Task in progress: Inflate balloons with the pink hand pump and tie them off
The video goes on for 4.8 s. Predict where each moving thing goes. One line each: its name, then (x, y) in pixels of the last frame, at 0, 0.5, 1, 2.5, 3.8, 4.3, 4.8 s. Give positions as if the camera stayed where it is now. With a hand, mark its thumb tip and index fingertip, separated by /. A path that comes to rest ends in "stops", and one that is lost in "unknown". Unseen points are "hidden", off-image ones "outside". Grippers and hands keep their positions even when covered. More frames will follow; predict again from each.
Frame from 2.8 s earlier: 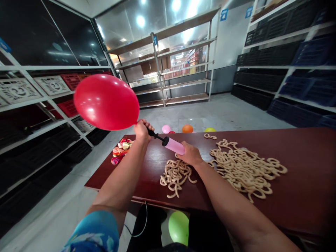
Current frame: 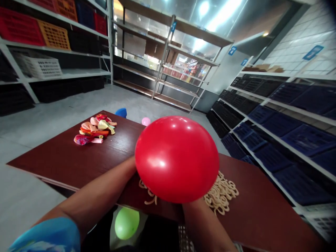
red balloon: hidden (195, 131) (178, 126) (173, 128) (188, 138) (158, 119) (159, 124)
short beige cord: hidden hidden hidden (168, 149) hidden (156, 141) (158, 143)

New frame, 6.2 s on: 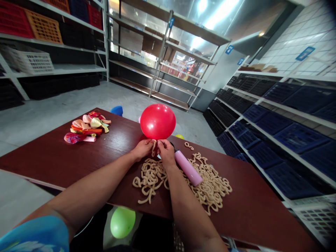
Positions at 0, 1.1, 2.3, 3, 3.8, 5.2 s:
red balloon: (158, 122) (152, 123) (159, 121) (147, 125) stops
pale yellow balloon: (97, 122) (97, 122) (97, 122) (110, 124) (127, 127) (146, 136)
left hand: (157, 140)/(157, 146) (160, 146)/(156, 151) (156, 134)/(154, 141) (116, 125)/(117, 124) (123, 122)/(121, 124) (150, 134)/(155, 140)

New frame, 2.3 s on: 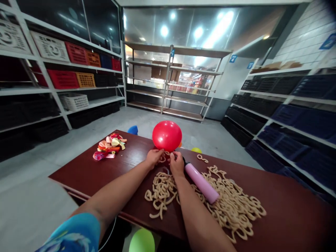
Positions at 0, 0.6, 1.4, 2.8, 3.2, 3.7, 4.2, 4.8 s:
red balloon: (167, 136) (161, 140) stops
pink hand pump: (200, 181) (200, 181) (200, 181) (200, 181) (190, 170) (175, 170) (171, 166) (168, 161)
pale yellow balloon: (117, 142) (126, 143) (139, 143) (155, 151) (143, 150) (141, 150) (143, 151) (142, 147)
left hand: (165, 148)/(164, 156) (130, 143)/(132, 142) (135, 140)/(134, 141) (160, 149)/(164, 154) (151, 144)/(154, 146) (150, 145)/(152, 144) (153, 145)/(155, 145) (152, 145)/(153, 142)
right hand: (172, 154)/(172, 153) (169, 156)/(170, 153) (164, 157)/(166, 151) (167, 155)/(167, 149) (190, 177)/(197, 172) (181, 180)/(182, 167) (176, 176)/(177, 164) (171, 170)/(173, 156)

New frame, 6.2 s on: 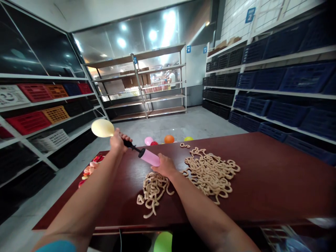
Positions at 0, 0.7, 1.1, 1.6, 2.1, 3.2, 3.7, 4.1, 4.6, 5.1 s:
pale yellow balloon: (103, 128) (78, 108) (112, 128) (75, 102) (110, 126) (100, 119) (95, 114) (103, 121) (90, 109) (93, 108)
left hand: (120, 128)/(120, 136) (103, 109)/(101, 120) (129, 129)/(129, 138) (106, 107)/(104, 117) (131, 128)/(130, 137) (126, 122)/(123, 132) (124, 118)/(123, 128) (128, 122)/(130, 131) (120, 126)/(122, 122) (123, 127)/(119, 126)

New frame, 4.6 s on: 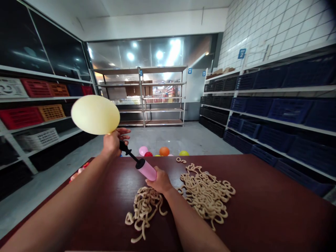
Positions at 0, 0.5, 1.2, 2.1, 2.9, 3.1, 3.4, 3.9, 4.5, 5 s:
pale yellow balloon: (96, 115) (100, 114) (119, 125) (115, 127) (102, 117) (114, 121) (74, 95) (113, 122) (59, 92) (102, 122)
left hand: (122, 134)/(124, 130) (124, 135)/(120, 134) (136, 144)/(133, 145) (135, 145)/(132, 145) (130, 139)/(126, 140) (136, 143)/(132, 144) (116, 126)/(111, 126) (134, 143)/(131, 144) (111, 124)/(106, 124) (131, 144)/(126, 146)

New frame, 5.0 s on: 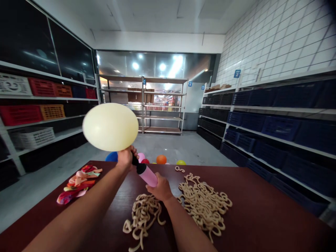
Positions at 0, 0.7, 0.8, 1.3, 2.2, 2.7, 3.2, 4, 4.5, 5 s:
pale yellow balloon: (111, 127) (118, 126) (122, 127) (69, 101) (79, 108) (107, 134) (75, 111) (99, 130) (82, 121) (99, 123)
left hand: (135, 149)/(131, 151) (137, 149)/(134, 149) (138, 150)/(135, 151) (115, 132)/(111, 131) (118, 136)/(113, 137) (132, 152)/(129, 153) (116, 137)/(112, 137) (130, 147)/(126, 148) (120, 141)/(116, 141) (125, 145)/(121, 145)

